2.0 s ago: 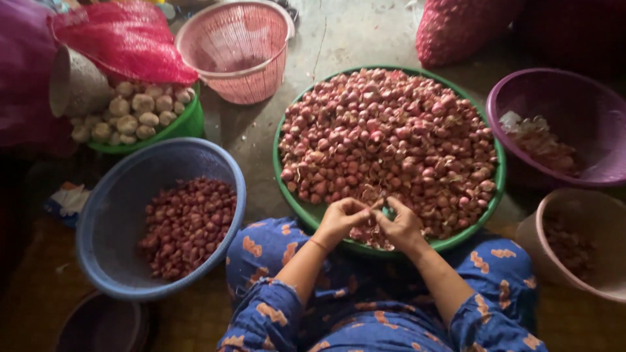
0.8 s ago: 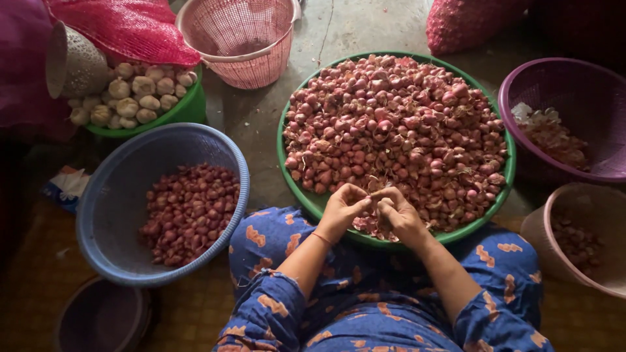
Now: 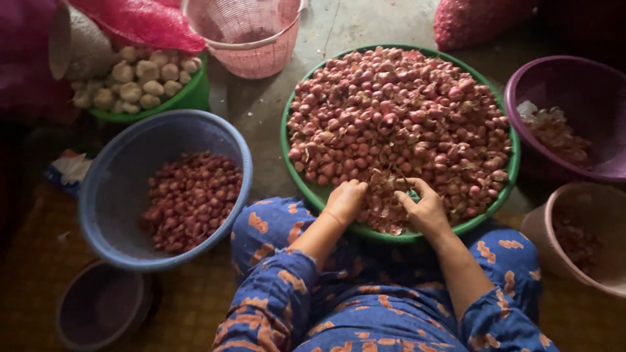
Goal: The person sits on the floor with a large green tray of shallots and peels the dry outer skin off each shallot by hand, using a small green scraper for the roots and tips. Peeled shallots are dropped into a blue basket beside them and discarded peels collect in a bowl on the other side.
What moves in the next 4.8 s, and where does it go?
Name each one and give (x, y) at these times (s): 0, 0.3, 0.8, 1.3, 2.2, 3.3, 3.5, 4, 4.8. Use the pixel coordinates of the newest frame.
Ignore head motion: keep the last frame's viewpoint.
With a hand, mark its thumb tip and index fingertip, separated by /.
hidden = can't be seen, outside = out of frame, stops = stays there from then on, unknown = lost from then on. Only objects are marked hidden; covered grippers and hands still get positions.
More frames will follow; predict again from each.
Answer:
small green-handled scraper: (411, 195) (398, 197) (400, 189) (388, 197) (388, 200) (388, 203) (389, 203) (395, 199) (386, 197)
small red shallot: (360, 188) (363, 192) (357, 189) (374, 194) (376, 183) (371, 192) stops
left hand: (360, 195)/(363, 192) (369, 196)/(364, 190) (361, 188)/(361, 184) (371, 198)/(369, 194) (368, 186)/(365, 185) (376, 198)/(367, 185) (373, 195)/(366, 184) (369, 192)/(370, 186) (372, 188)/(380, 194)
right hand: (397, 193)/(400, 182) (383, 199)/(382, 191) (391, 195)/(386, 192) (375, 201)/(374, 196) (387, 191)/(379, 178) (385, 198)/(377, 192) (390, 194)/(381, 190) (381, 200)/(383, 186) (374, 201)/(375, 177)

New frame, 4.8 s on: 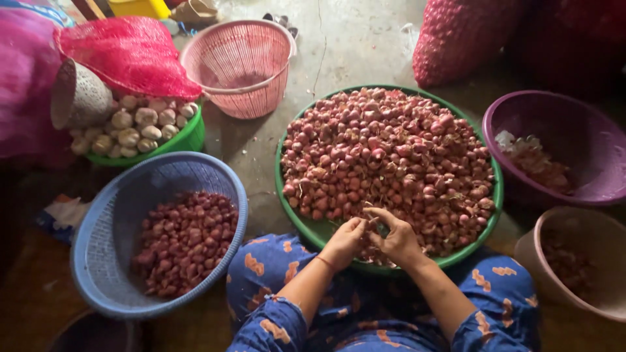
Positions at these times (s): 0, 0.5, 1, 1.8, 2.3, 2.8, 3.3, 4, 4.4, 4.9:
small green-handled scraper: (380, 228) (390, 219) (383, 232) (383, 224) (365, 239) (389, 219) (386, 227) (395, 224) (360, 198) (351, 211)
small red shallot: (367, 224) (370, 218) (372, 223) (356, 222) (353, 228) (369, 217) (372, 213) hidden hidden hidden
left hand: (366, 219)/(375, 224) (369, 222)/(368, 221) (368, 221)/(366, 223) (340, 201)/(367, 217) (341, 206)/(358, 218) (366, 217)/(367, 218) (365, 219)/(365, 217) (262, 197)/(230, 183) (366, 209)/(361, 199) (358, 224)/(357, 218)
right hand: (369, 232)/(369, 208) (387, 219)/(385, 205) (380, 232)/(373, 224) (369, 227)/(371, 214) (355, 237)/(352, 220) (375, 217)/(375, 204) (383, 220)/(379, 208) (393, 208)/(386, 196) (405, 201)/(407, 180) (362, 253)/(364, 227)

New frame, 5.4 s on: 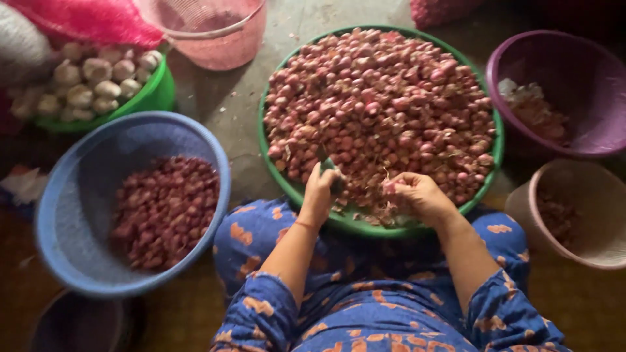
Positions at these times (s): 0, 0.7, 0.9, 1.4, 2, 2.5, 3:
small green-handled scraper: (329, 169) (334, 185) (326, 176) (332, 175) (322, 167) (334, 171) (370, 204)
handful of dry shallot peels: (393, 188) (547, 98) hidden hidden hidden hidden hidden
small bunch of shallot peel scraps: (377, 214) (377, 214) (377, 214) (377, 214) (348, 211) (384, 219) (535, 97)
left hand: (333, 173)/(335, 171) (350, 188)/(342, 181) (333, 178)/(329, 170) (340, 181)/(335, 170) (333, 168)/(329, 164) (346, 177)/(342, 174) (371, 207)/(366, 203)
right hand: (391, 184)/(387, 186) (519, 93)/(533, 93) (514, 105)/(519, 94) (384, 176)/(382, 169) (350, 217)/(345, 198) (376, 223)/(389, 223) (527, 107)/(526, 111)

